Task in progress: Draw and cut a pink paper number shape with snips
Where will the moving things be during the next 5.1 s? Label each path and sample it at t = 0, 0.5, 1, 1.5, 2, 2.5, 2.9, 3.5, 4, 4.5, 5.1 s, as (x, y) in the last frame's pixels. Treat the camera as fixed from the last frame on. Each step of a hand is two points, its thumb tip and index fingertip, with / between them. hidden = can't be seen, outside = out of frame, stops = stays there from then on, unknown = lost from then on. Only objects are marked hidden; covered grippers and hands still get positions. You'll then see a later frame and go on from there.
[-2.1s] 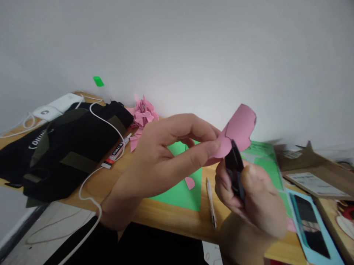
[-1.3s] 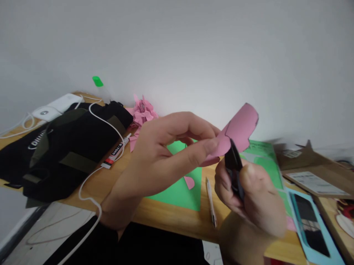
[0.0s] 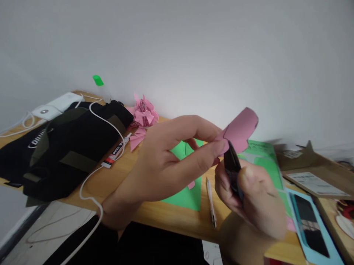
pink paper number cutout: (237, 134) (237, 136) (238, 136) (236, 136) (237, 136) (236, 138) (236, 139) (234, 140) (234, 138) (236, 142) (235, 152)
thread snips with blue handles: (233, 169) (233, 170) (234, 171) (233, 170) (234, 169) (234, 171) (233, 171) (232, 171) (232, 168) (233, 172) (232, 179)
left hand: (223, 147)/(224, 155) (225, 143)/(230, 155) (224, 148)/(228, 160) (221, 145)/(224, 158) (223, 149)/(226, 161) (219, 149)/(222, 162) (219, 148)/(223, 162) (222, 150)/(217, 164) (221, 150)/(223, 161) (220, 151)/(221, 164) (220, 160)/(214, 176)
right hand: (245, 165)/(235, 196) (245, 167)/(240, 198) (250, 168)/(239, 200) (247, 166)/(237, 199) (240, 163)/(238, 197) (241, 169)/(241, 198) (246, 170)/(243, 197) (242, 168)/(240, 197) (243, 164)/(236, 198) (247, 168)/(245, 198) (244, 175)/(247, 201)

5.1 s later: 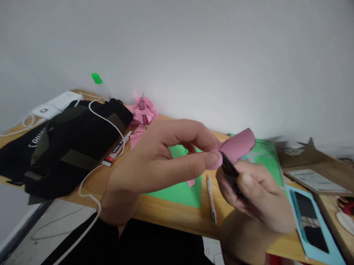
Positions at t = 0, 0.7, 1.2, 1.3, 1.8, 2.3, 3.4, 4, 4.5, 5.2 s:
pink paper number cutout: (234, 148) (234, 149) (232, 150) (232, 150) (229, 162) (229, 164) (228, 155) (232, 145) (239, 126) (250, 143)
thread snips with blue handles: (232, 175) (232, 175) (231, 176) (231, 176) (230, 182) (229, 183) (271, 162) (254, 170) (241, 176) (245, 177)
left hand: (219, 156)/(213, 172) (217, 157)/(214, 171) (217, 158)/(212, 173) (220, 162)/(211, 174) (219, 169)/(205, 180) (216, 171)/(202, 180) (243, 156)/(226, 167) (230, 144)/(223, 158) (231, 141)/(222, 153) (236, 156)/(233, 178)
right hand: (244, 171)/(247, 198) (249, 171)/(246, 198) (245, 175)/(246, 200) (244, 175)/(247, 202) (244, 185)/(250, 208) (240, 185)/(246, 209) (230, 164)/(226, 163) unknown

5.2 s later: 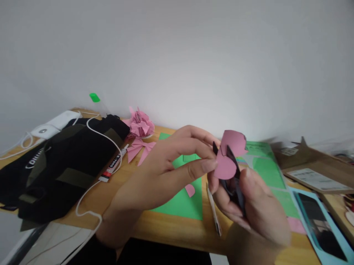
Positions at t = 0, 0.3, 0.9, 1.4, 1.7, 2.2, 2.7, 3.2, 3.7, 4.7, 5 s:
pink paper number cutout: (231, 149) (229, 148) (227, 148) (226, 147) (225, 147) stops
left hand: (219, 163)/(220, 184) (217, 161)/(215, 178) (219, 162)/(213, 178) (220, 163)/(216, 178) (219, 163)/(216, 178) (219, 165)/(217, 178) (220, 162)/(218, 175) (219, 164)/(220, 176) (222, 166)/(219, 175) (219, 163)/(220, 177) (220, 163)/(220, 178)
right hand: (244, 169)/(214, 197) (243, 169)/(213, 193) (239, 169)/(216, 195) (238, 169)/(218, 195) (238, 169)/(222, 197) (238, 168)/(222, 197) (237, 167)/(220, 197) (236, 167)/(221, 198) (234, 167)/(220, 196) stops

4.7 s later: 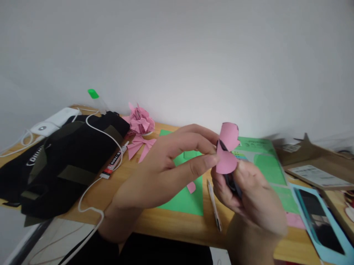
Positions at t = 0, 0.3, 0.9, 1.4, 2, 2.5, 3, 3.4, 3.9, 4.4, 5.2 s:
pink paper number cutout: (228, 141) (229, 141) (227, 142) (228, 143) (221, 149) (217, 146) (217, 147) (217, 148) (214, 143) (213, 138) (210, 136)
thread snips with blue handles: (229, 177) (229, 177) (229, 178) (230, 179) (226, 180) (222, 178) (222, 179) (222, 180) (220, 172) (219, 167) (218, 170)
left hand: (222, 160)/(224, 175) (223, 160)/(223, 176) (223, 163)/(226, 175) (224, 161)/(230, 173) (226, 179)/(259, 144) (215, 153)/(244, 139) (209, 154)/(242, 137) (208, 154)/(235, 139) (222, 156)/(233, 135) (217, 152)/(229, 132) (224, 157)/(221, 123)
right hand: (235, 163)/(223, 194) (236, 163)/(224, 194) (235, 164)/(225, 194) (237, 163)/(225, 195) (229, 162)/(219, 193) (227, 164)/(218, 193) (229, 163)/(219, 195) (228, 164)/(219, 196) (224, 157)/(219, 188) (219, 152)/(217, 183) (223, 158)/(216, 186)

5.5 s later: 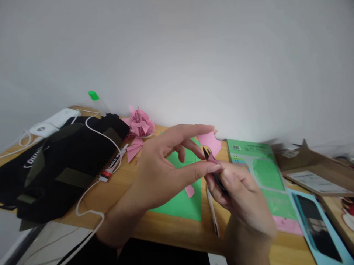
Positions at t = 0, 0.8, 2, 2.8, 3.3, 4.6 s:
pink paper number cutout: (210, 144) (211, 146) (190, 166) (179, 176) (168, 178) (168, 178)
thread snips with blue handles: (217, 178) (221, 179) (263, 192) (205, 156) (197, 175) (217, 176)
small rounded pink paper scrap: (215, 165) (221, 166) (188, 136) (193, 149) (137, 198) (167, 219)
left hand: (225, 166)/(220, 133) (228, 171)/(220, 135) (195, 134)/(194, 140) (187, 137)/(186, 141) (142, 190)/(137, 190) (161, 202)/(172, 203)
right hand: (224, 167)/(212, 192) (227, 170)/(211, 194) (273, 186)/(241, 201) (182, 160)/(189, 166) (196, 179)/(196, 178) (186, 185)/(189, 187)

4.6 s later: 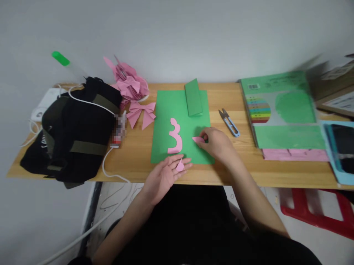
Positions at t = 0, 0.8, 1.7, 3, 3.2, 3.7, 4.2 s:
pink paper number cutout: (175, 135) (175, 135) (175, 135) (175, 134) (175, 135) (203, 185) (209, 197)
small rounded pink paper scrap: (197, 140) (186, 159) (200, 145) stops
small rounded pink paper scrap: (180, 166) (185, 163) (200, 147) stops
left hand: (171, 154)/(184, 155) (166, 149)/(186, 149) (170, 150)/(168, 145) (173, 149)/(171, 138) (174, 148)/(168, 134) (175, 165)/(174, 169) (204, 208)/(195, 217)
right hand: (196, 139)/(200, 140) (187, 162)/(185, 160) (196, 135)/(193, 131) (175, 118)/(176, 120) (176, 129)/(175, 126) (188, 171)/(177, 163) (213, 177)/(198, 174)

